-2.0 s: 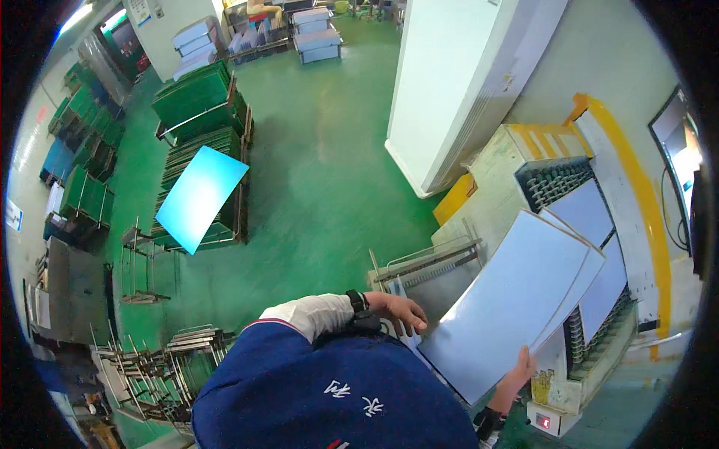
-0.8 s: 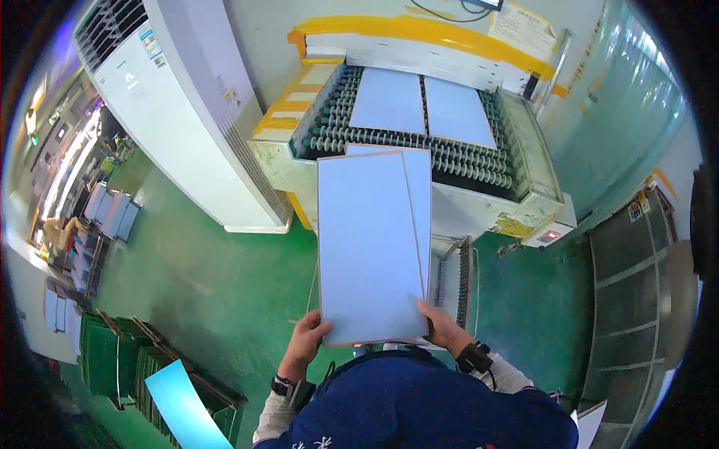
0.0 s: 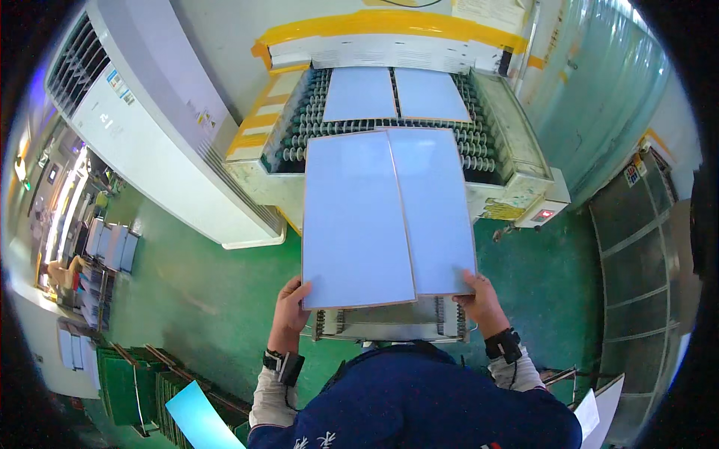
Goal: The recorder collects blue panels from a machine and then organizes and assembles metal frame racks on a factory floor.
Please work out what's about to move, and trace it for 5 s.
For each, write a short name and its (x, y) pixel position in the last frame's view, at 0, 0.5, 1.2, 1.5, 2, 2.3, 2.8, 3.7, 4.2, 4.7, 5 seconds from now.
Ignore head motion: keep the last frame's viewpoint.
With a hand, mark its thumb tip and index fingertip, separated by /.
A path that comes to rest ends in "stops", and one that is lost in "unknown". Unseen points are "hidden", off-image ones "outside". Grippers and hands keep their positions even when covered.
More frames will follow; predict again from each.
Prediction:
light blue panel: (356, 217) (363, 194) (369, 168) (365, 163) (364, 152) (365, 147) (365, 139) (347, 115) stops
light blue panel: (434, 210) (455, 192) (449, 177) (446, 172) (443, 166) (441, 162) (440, 151) (428, 99) stops
light blue panel: hidden hidden hidden hidden hidden hidden hidden hidden hidden (425, 341) (381, 253)
left hand: (308, 284)/(311, 275) (308, 257)/(314, 252) (312, 237)/(313, 222) (309, 230)/(309, 216) (307, 220)/(309, 208) (308, 216)/(311, 205) (304, 213)/(306, 202) (304, 343)/(300, 337) (322, 357)/(327, 357) (371, 342)/(363, 340) (367, 345)/(354, 346)
right hand: (468, 271)/(460, 272) (500, 256)/(491, 255) (490, 239)/(485, 237) (488, 231)/(483, 230) (486, 223)/(480, 221) (484, 219)/(478, 218) (482, 207)/(476, 206) (398, 326)/(396, 311) (398, 328)/(402, 326) (407, 322)/(410, 322) (441, 267)/(447, 271)

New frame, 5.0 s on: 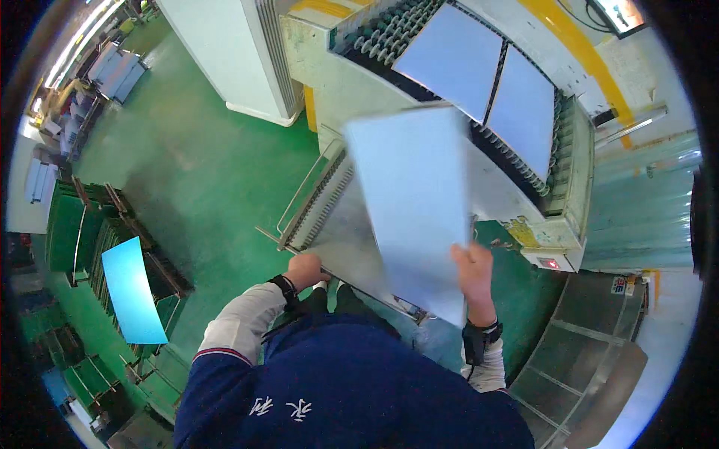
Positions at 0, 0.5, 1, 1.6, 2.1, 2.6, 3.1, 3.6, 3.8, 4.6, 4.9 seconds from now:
light blue panel: (413, 208) (450, 163) (453, 141) (461, 130) (467, 119) (469, 109) (453, 84) stops
left hand: (328, 278)/(315, 271) (326, 269)/(323, 283) (319, 269)/(321, 281) (319, 268)/(320, 278) (315, 269)/(317, 277) (313, 276)/(313, 282) (317, 279)/(320, 289) (344, 269)/(340, 281) (332, 293)/(329, 296) (307, 244)/(290, 223) (305, 247)/(290, 227)
right hand: (453, 253)/(456, 260) (465, 215)/(465, 210) (461, 186)/(444, 188) (462, 169)/(444, 175) (469, 154)/(452, 160) (461, 147)/(446, 152) (383, 158)/(386, 167) (422, 173)/(424, 169) (391, 177)/(395, 176) (383, 172)/(389, 175) (379, 172)/(385, 166)

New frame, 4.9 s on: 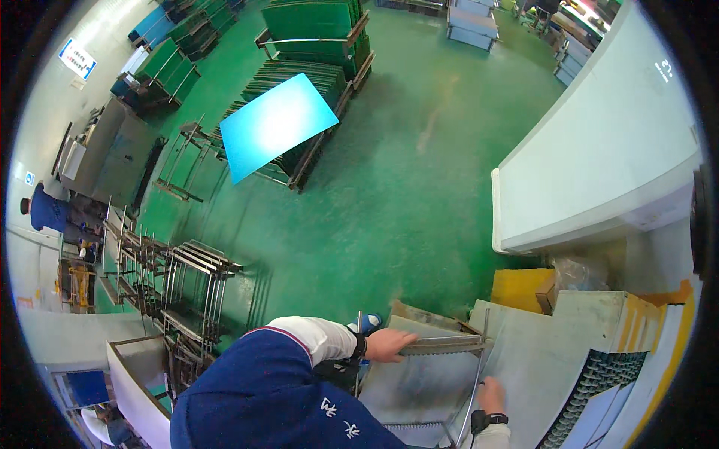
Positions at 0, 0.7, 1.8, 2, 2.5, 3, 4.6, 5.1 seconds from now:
slotted metal frame rack: (421, 393) (422, 395) (395, 368) (355, 332) (223, 264) (171, 280) (171, 291) (163, 289)
left hand: (399, 357)/(415, 336) (407, 356)/(420, 337) (337, 342)/(336, 325) (286, 311)/(282, 296) (190, 299)/(186, 301) (176, 329)/(173, 337) (177, 320)/(177, 329) (167, 323)/(171, 329)
right hand: (480, 386)/(486, 388) (491, 385)/(491, 387) (432, 358)/(434, 366) (421, 338)/(425, 347) (313, 226)/(330, 225) (198, 222)/(206, 215) (179, 263)/(184, 257) (174, 259)/(178, 252)

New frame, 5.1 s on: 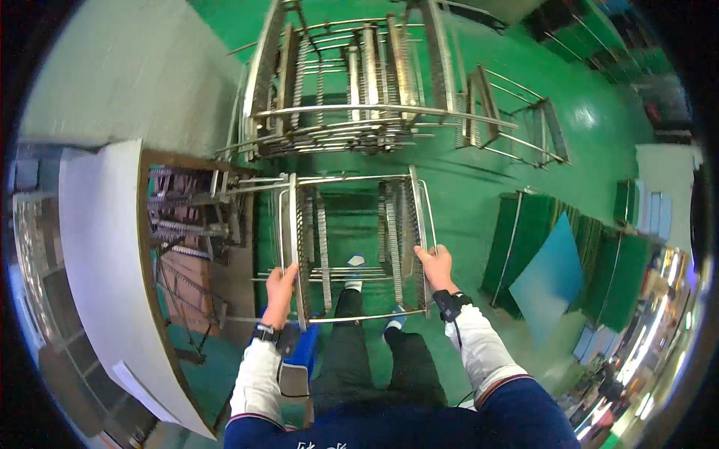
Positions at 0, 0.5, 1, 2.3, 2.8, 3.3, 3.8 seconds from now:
slotted metal frame rack: (357, 245) (444, 255) (568, 243) (561, 103) (560, 103) (545, 108) (536, 107)
left hand: (294, 266)/(291, 279) (351, 274)/(355, 288) (523, 228)/(521, 242) (584, 104)/(582, 105) (576, 111)/(575, 111) (534, 104)/(513, 94) (502, 90)/(490, 85)
right hand: (416, 248)/(431, 258) (501, 261)/(512, 271) (593, 266)/(596, 277) (528, 102)/(522, 99) (568, 118)/(571, 119) (561, 120)/(566, 126) (564, 117)/(566, 124)

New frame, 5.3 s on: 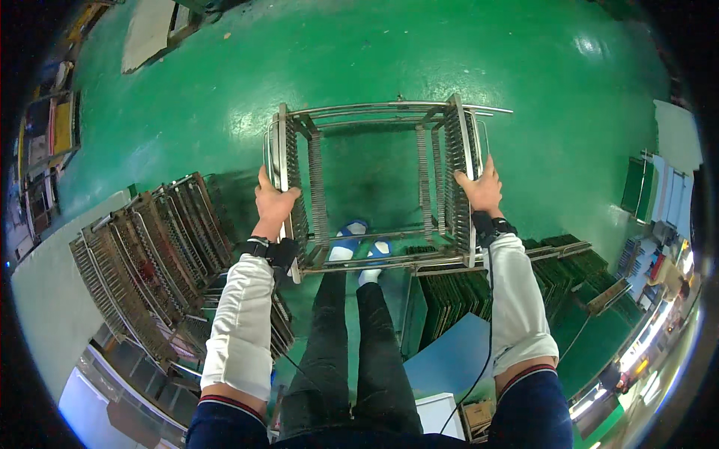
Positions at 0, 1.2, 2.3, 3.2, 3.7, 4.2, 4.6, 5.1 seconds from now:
slotted metal frame rack: (377, 185) (371, 199) (380, 198) (392, 204) (386, 201) (389, 195) (385, 194) (404, 196)
left hand: (295, 193)/(260, 168) (286, 217)/(261, 191) (289, 206)/(263, 181) (397, 270)/(386, 268) (398, 270)/(394, 264) (394, 253)/(391, 246) (382, 115)/(380, 101) (388, 103)/(389, 102)
right hand: (457, 177)/(491, 157) (476, 198)/(483, 190) (440, 278)/(428, 286) (412, 259)/(412, 266) (409, 266)/(408, 269) (448, 262)/(445, 273) (481, 204)/(481, 209) (480, 208)/(479, 209)

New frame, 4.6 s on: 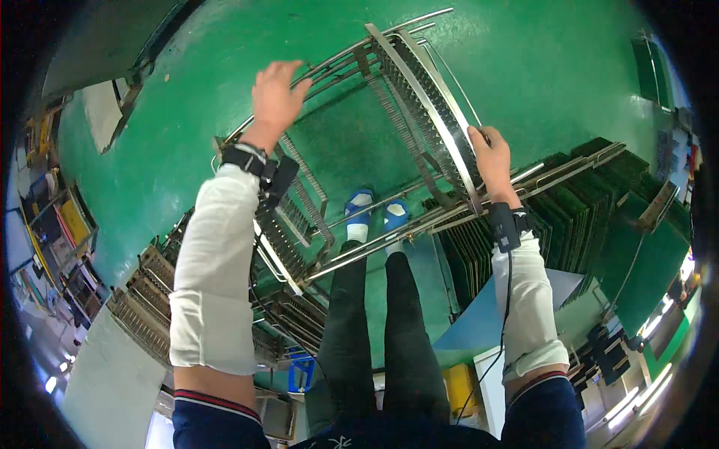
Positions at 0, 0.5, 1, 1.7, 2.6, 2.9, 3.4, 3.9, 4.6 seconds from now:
slotted metal frame rack: (354, 157) (375, 152) (371, 154) (369, 149) (363, 161) (360, 163) (354, 170) (358, 164) (346, 153)
left hand: (307, 78)/(298, 65) (320, 61)/(322, 59) (314, 63)/(316, 62) (336, 53)/(316, 64) (317, 76)/(321, 75) (319, 77)/(320, 72) (321, 84)/(319, 81) (320, 86)/(316, 82) (242, 190)/(218, 191)
right hand: (472, 130)/(477, 135) (473, 134)/(474, 136) (474, 135)/(475, 137) (474, 131)/(476, 135) (486, 181)/(483, 144) (489, 187)/(485, 149) unknown

